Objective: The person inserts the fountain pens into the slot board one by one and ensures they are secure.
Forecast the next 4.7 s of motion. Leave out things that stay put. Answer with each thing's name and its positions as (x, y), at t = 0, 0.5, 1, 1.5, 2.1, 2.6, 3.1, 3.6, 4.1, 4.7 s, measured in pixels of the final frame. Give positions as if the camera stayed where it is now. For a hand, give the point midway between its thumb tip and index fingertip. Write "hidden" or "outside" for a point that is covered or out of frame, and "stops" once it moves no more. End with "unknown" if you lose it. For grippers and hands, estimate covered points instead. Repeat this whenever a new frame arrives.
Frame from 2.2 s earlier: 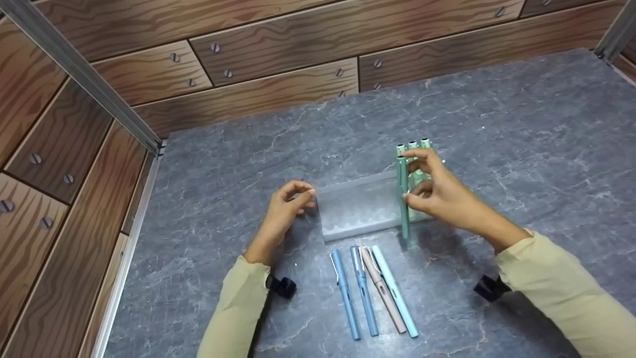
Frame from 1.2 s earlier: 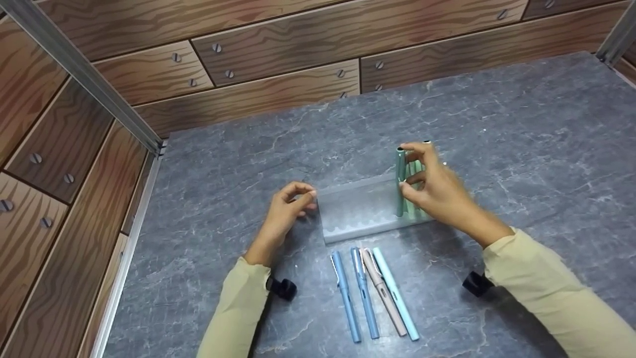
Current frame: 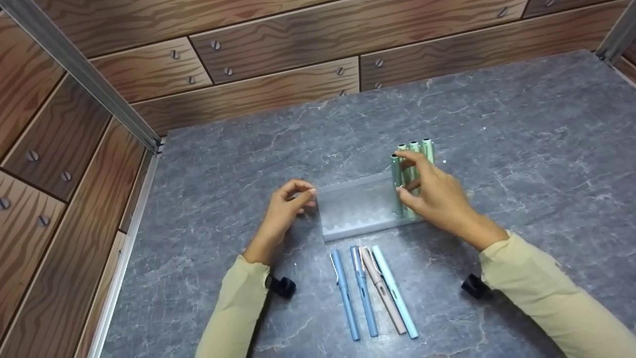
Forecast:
light blue fountain pen: (395, 291) (395, 291) (395, 291) (395, 291) (395, 291) (395, 291) (395, 291) (395, 292) (396, 290) (405, 284)
right hand: (406, 177) (400, 173) (398, 170) (402, 175) (394, 206) (389, 238) (384, 261) (378, 264) (382, 261) (389, 257)

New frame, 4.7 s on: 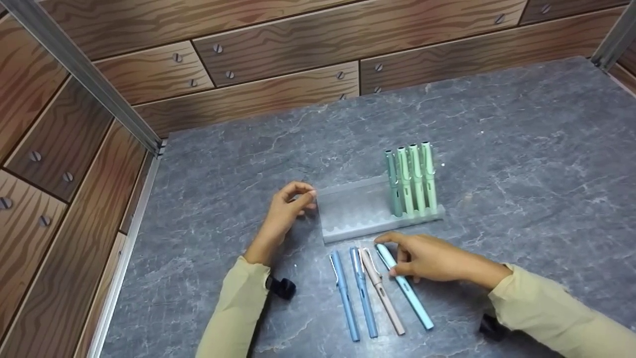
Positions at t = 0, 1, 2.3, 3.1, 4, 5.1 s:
light blue fountain pen: (404, 285) (410, 283) (408, 261) (402, 223) (390, 192) (384, 190)
right hand: (388, 259) (390, 262) (395, 236) (396, 203) (393, 173) (389, 179)

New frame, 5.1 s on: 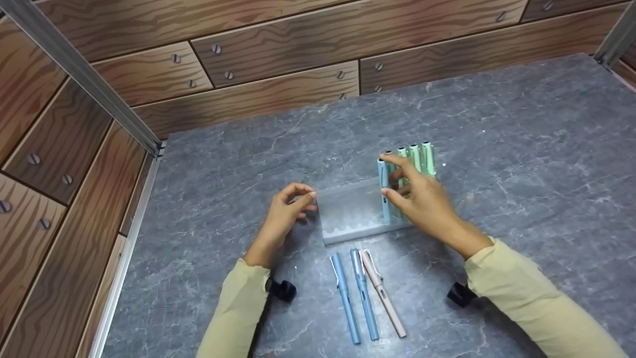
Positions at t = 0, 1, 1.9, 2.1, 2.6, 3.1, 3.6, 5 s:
pale pink fountain pen: (384, 293) (384, 293) (384, 293) (384, 293) (384, 293) (384, 293) (383, 293) (397, 285)
right hand: (389, 179) (386, 177) (387, 174) (384, 188) (378, 239) (376, 258) (375, 262) (380, 260)

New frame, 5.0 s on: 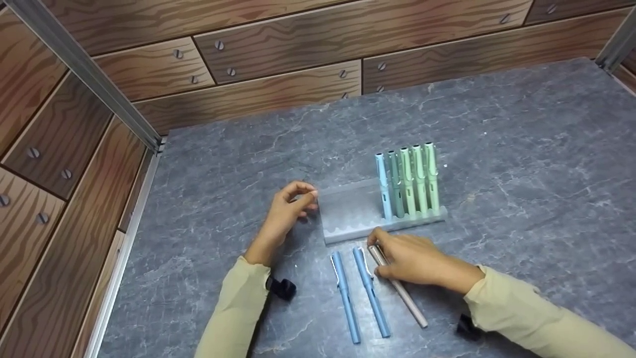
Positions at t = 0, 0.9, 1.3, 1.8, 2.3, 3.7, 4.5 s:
pale pink fountain pen: (397, 285) (399, 256) (390, 234) (384, 210) (381, 196) (371, 183) (372, 183)
right hand: (381, 260) (381, 232) (379, 207) (381, 187) (382, 172) (370, 178) (368, 180)

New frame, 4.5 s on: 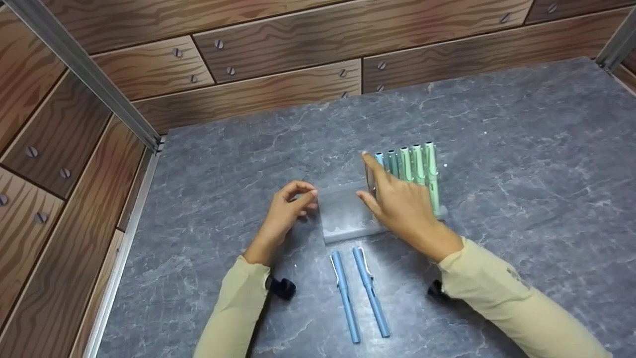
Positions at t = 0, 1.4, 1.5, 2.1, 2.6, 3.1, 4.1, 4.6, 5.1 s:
blue fountain pen: (372, 292) (372, 292) (372, 292) (372, 292) (374, 291) (374, 291) (382, 280) stops
right hand: (368, 180) (372, 264) (371, 264) (372, 263) (374, 264) (377, 263) (382, 254) (379, 255) (375, 255)

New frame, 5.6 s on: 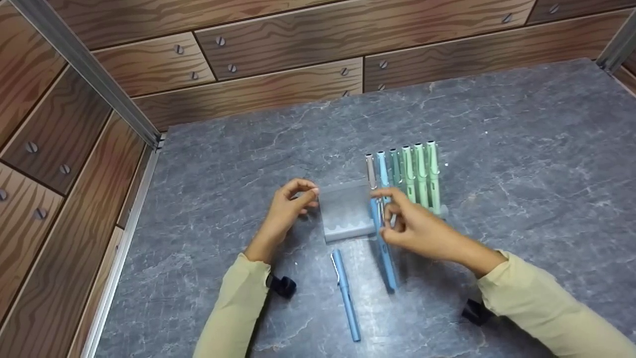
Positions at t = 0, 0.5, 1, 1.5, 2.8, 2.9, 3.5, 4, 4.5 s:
blue fountain pen: (384, 245) (380, 220) (375, 203) (369, 189) (363, 191) stops
right hand: (384, 218) (382, 195) (378, 184) (376, 175) (366, 180) (366, 180) (366, 180) (367, 180) (356, 215)

